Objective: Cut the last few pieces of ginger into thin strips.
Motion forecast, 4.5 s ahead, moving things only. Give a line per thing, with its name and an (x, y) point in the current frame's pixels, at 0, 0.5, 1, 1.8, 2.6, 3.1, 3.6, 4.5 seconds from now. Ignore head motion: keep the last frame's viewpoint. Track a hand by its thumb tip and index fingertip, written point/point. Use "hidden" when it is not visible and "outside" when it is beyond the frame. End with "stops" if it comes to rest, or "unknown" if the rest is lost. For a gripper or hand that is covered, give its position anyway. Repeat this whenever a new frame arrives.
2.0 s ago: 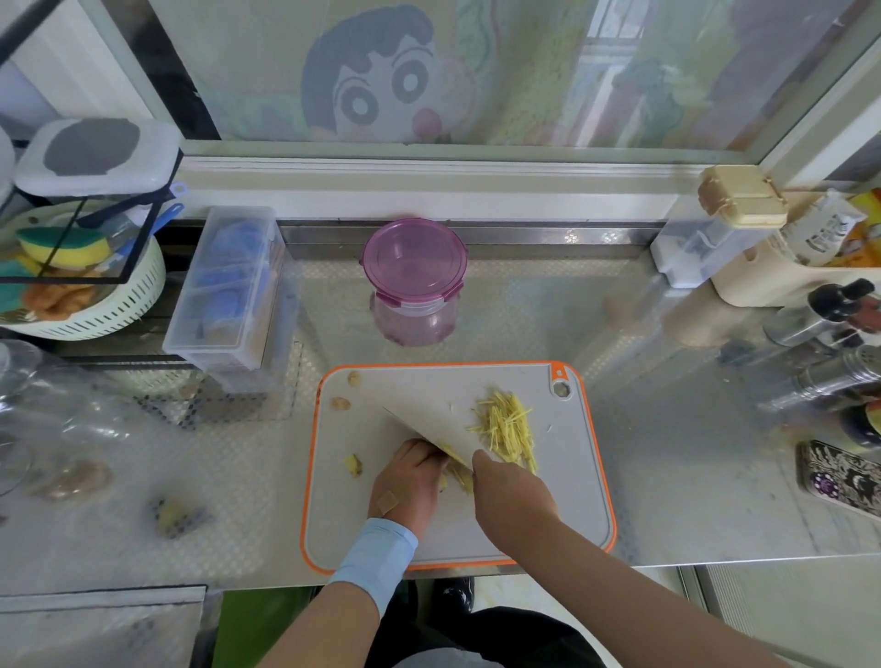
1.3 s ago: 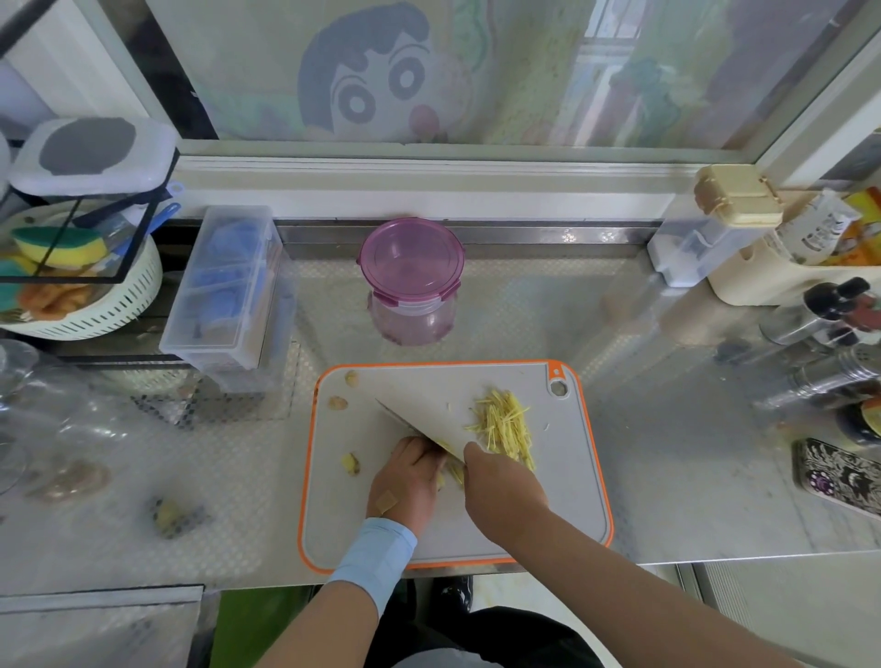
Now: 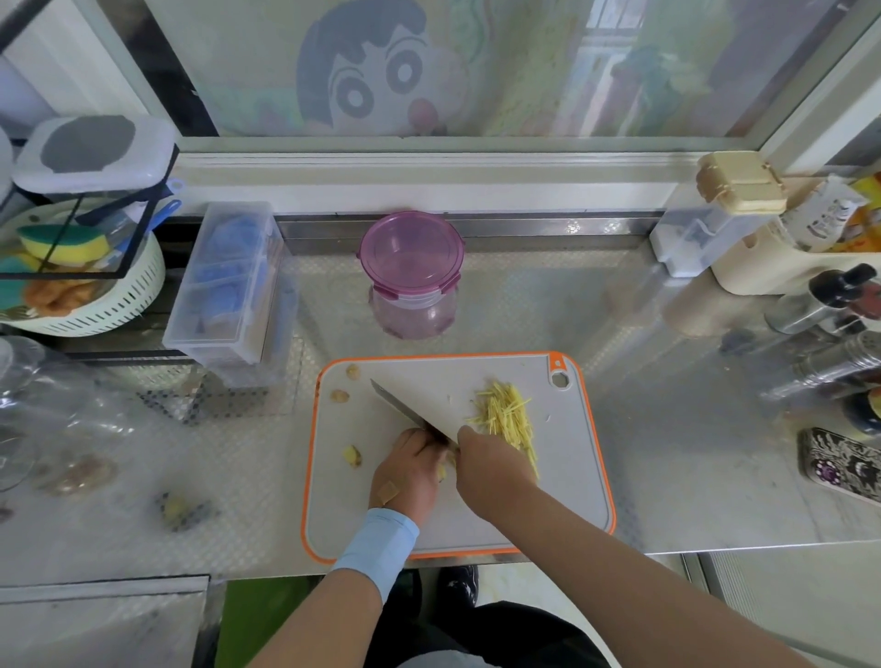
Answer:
steel kitchen knife: (423, 420) (423, 418) (465, 390) (459, 415) (454, 449) (453, 455) (447, 453) (432, 434)
left hand: (434, 468)/(449, 450) (436, 461)/(447, 451) (423, 427)/(441, 418) (424, 490)/(442, 485) (429, 477)/(437, 478) (445, 477)/(452, 472) stops
right hand: (478, 461)/(467, 454) (475, 459)/(470, 458) (501, 427)/(507, 440) (496, 451)/(507, 465) (501, 477)/(509, 489) (509, 496)/(508, 495) (502, 490)/(491, 479) (488, 481)/(481, 474)

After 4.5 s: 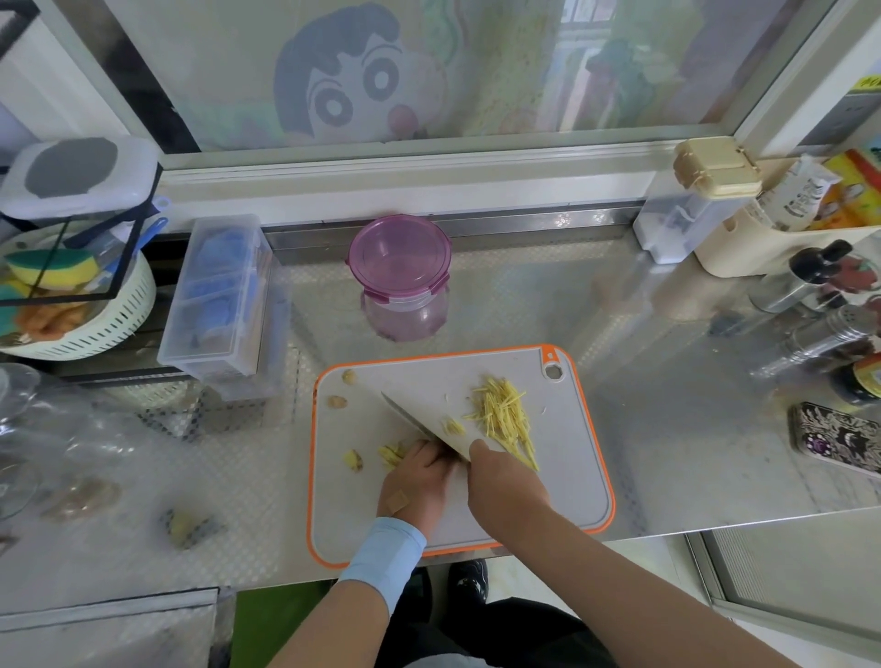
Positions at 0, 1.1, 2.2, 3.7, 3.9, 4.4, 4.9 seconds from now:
steel kitchen knife: (431, 432) (424, 422) (401, 459) (452, 401) (426, 405) (423, 404) (417, 426)
bunch of ginger slices: (454, 460) (452, 456) (434, 452) hidden hidden hidden hidden
small yellow ginger chunk: (354, 459) (354, 459) (352, 462) (395, 419) (394, 418) (408, 424) (408, 429)
left hand: (446, 469)/(455, 464) (448, 466)/(455, 467) (331, 445)/(346, 430) (390, 441)/(394, 438) (376, 423)/(391, 411) (396, 429)/(407, 418) (406, 443)/(410, 431)
right hand: (489, 475)/(481, 468) (478, 467)/(473, 461) (431, 494)/(440, 504) (476, 437)/(483, 446) (457, 435)/(466, 447) (460, 428)/(470, 438) (471, 447)/(459, 445)

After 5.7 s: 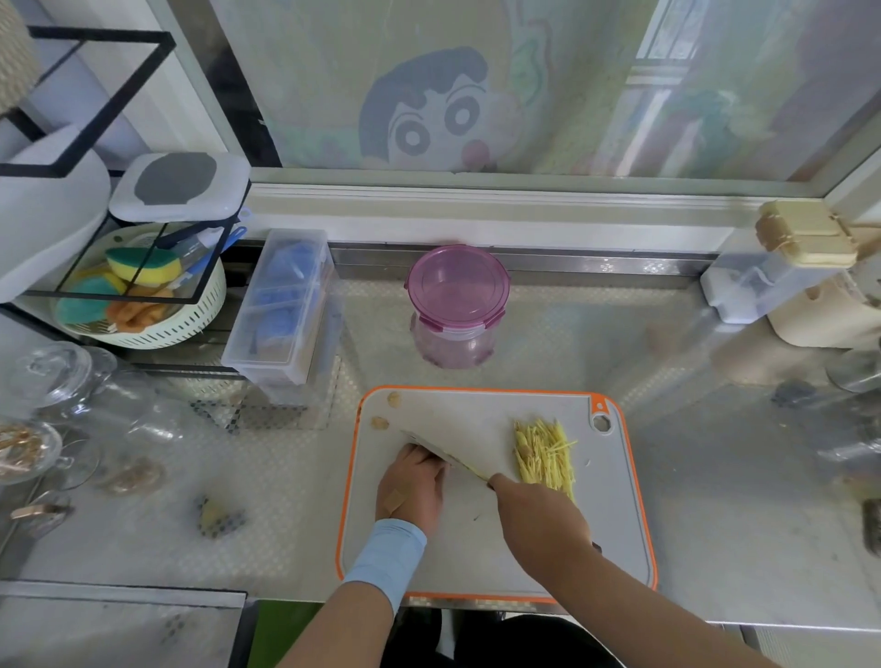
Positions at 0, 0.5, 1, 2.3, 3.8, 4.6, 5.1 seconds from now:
steel kitchen knife: (453, 460) (451, 460) (449, 459) (450, 461) (472, 436) (443, 454) (443, 439)
small yellow ginger chunk: (446, 460) (445, 459) (446, 458) (448, 459) hidden (485, 442) (485, 442)
round ginger slice: (379, 423) (379, 423) (379, 423) (379, 423) (379, 423) (376, 429) (397, 473)
left hand: (444, 478)/(450, 466) (443, 478)/(447, 467) (444, 480)/(447, 466) (441, 476)/(446, 468) (437, 466)/(444, 462) (381, 434)/(386, 432) (361, 438)/(374, 432)
right hand: (529, 501)/(499, 483) (523, 502)/(498, 487) (520, 504)/(496, 491) (514, 505)/(501, 505) (504, 478)/(503, 494) (467, 496)/(464, 508) (472, 480)/(468, 494)

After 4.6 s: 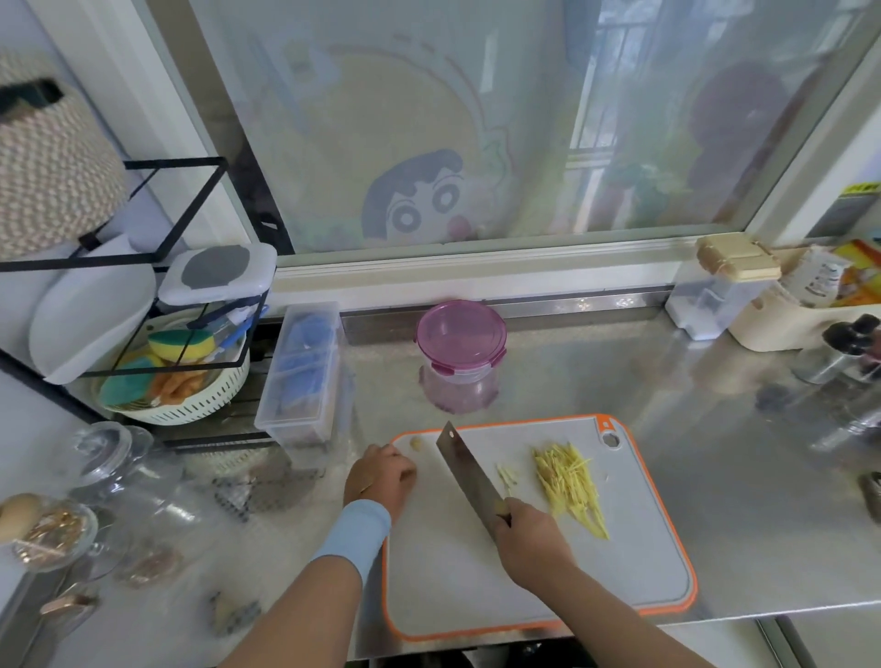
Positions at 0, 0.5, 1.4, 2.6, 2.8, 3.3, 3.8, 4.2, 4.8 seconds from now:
steel kitchen knife: (474, 482) (472, 466) (463, 462) (452, 500) (447, 510) (451, 512) stops
round ginger slice: (405, 471) (432, 509) (435, 507) (448, 512) (445, 516) (445, 515) (446, 514) stops
left hand: (411, 474)/(414, 473) (394, 478)/(403, 474) (442, 514)/(441, 501) (448, 529)/(452, 522) (445, 537)/(449, 524) (443, 527)/(449, 516) stops
right hand: (503, 519)/(502, 532) (505, 502)/(504, 515) (498, 493)/(503, 508) (494, 518)/(483, 514) (501, 547)/(483, 531) (516, 560)/(493, 539) (523, 567)/(497, 543) (520, 557)/(498, 545) (514, 557)/(501, 553)

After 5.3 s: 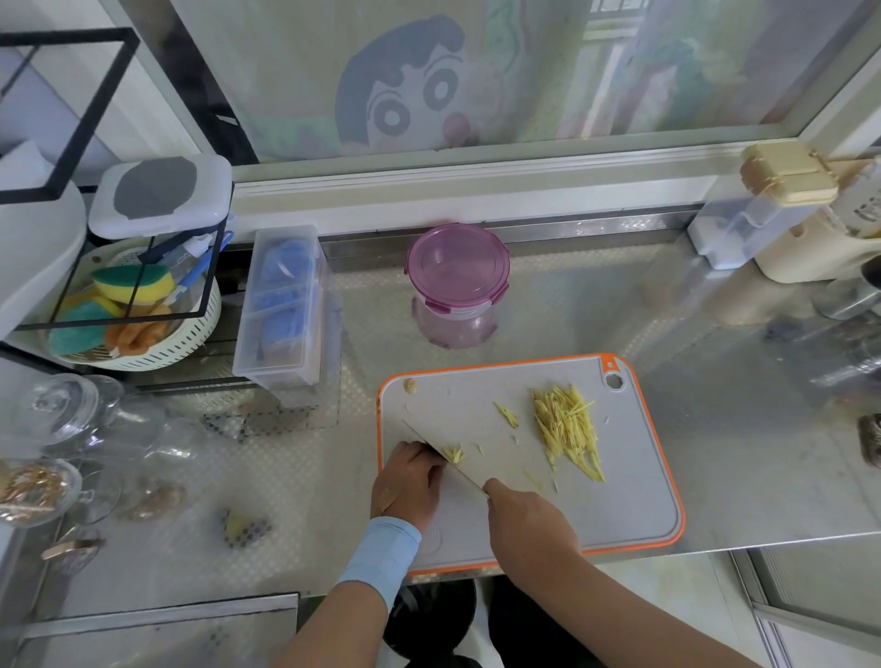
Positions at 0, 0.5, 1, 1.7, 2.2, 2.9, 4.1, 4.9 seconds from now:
steel kitchen knife: (449, 463) (452, 462) (498, 429) (524, 409) (527, 419) (541, 411) (457, 443) (453, 462)
small ginger end slice: (409, 386) (409, 386) (409, 386) (409, 386) (409, 386) (414, 383) (449, 464) (454, 465)
left hand: (434, 471)/(443, 467) (434, 470)/(441, 467) (462, 460)/(476, 452) (400, 424)/(406, 403) (454, 445)/(470, 425) (400, 403)/(414, 367) (450, 473)/(455, 471) (446, 485)/(454, 470)
right hand: (506, 505)/(493, 500) (506, 502)/(497, 505) (530, 471)/(531, 486) (542, 452)/(539, 458) (550, 463)/(550, 474) (559, 456)/(554, 465) (500, 477)/(500, 501) (523, 510)/(491, 483)

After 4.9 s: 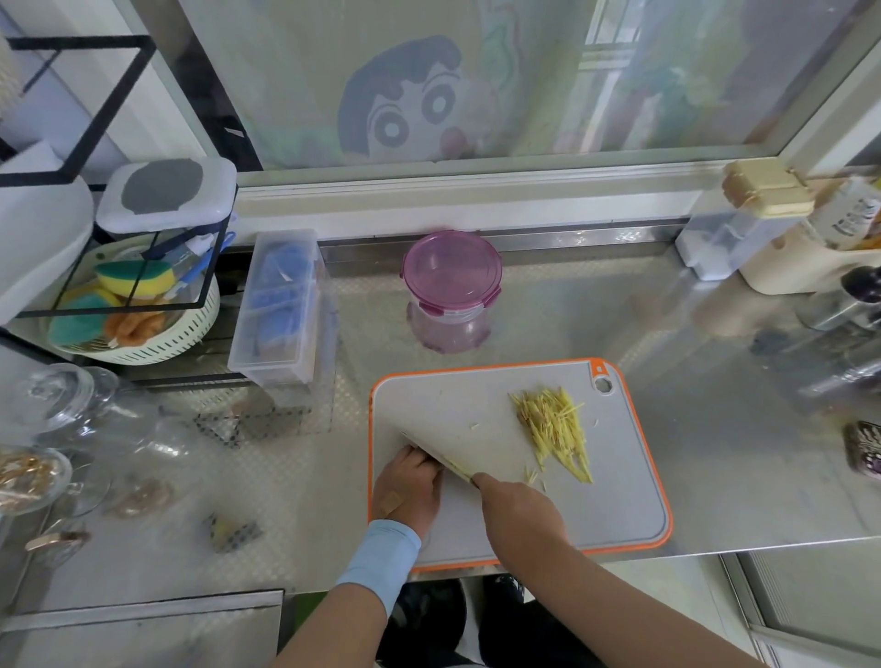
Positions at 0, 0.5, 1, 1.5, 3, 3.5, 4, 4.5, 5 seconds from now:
left hand: (436, 484)/(444, 469) (438, 482)/(442, 466) (438, 484)/(441, 466) (436, 469)/(442, 464) (434, 475)/(441, 468) (432, 476)/(442, 470) (431, 466)/(441, 465) stops
right hand: (511, 508)/(480, 481) (502, 500)/(475, 478) (506, 500)/(480, 483) (511, 503)/(486, 487) (511, 500)/(493, 493) (510, 501)/(493, 494) (508, 501)/(492, 498) (506, 501)/(491, 500) (497, 496)/(489, 498)

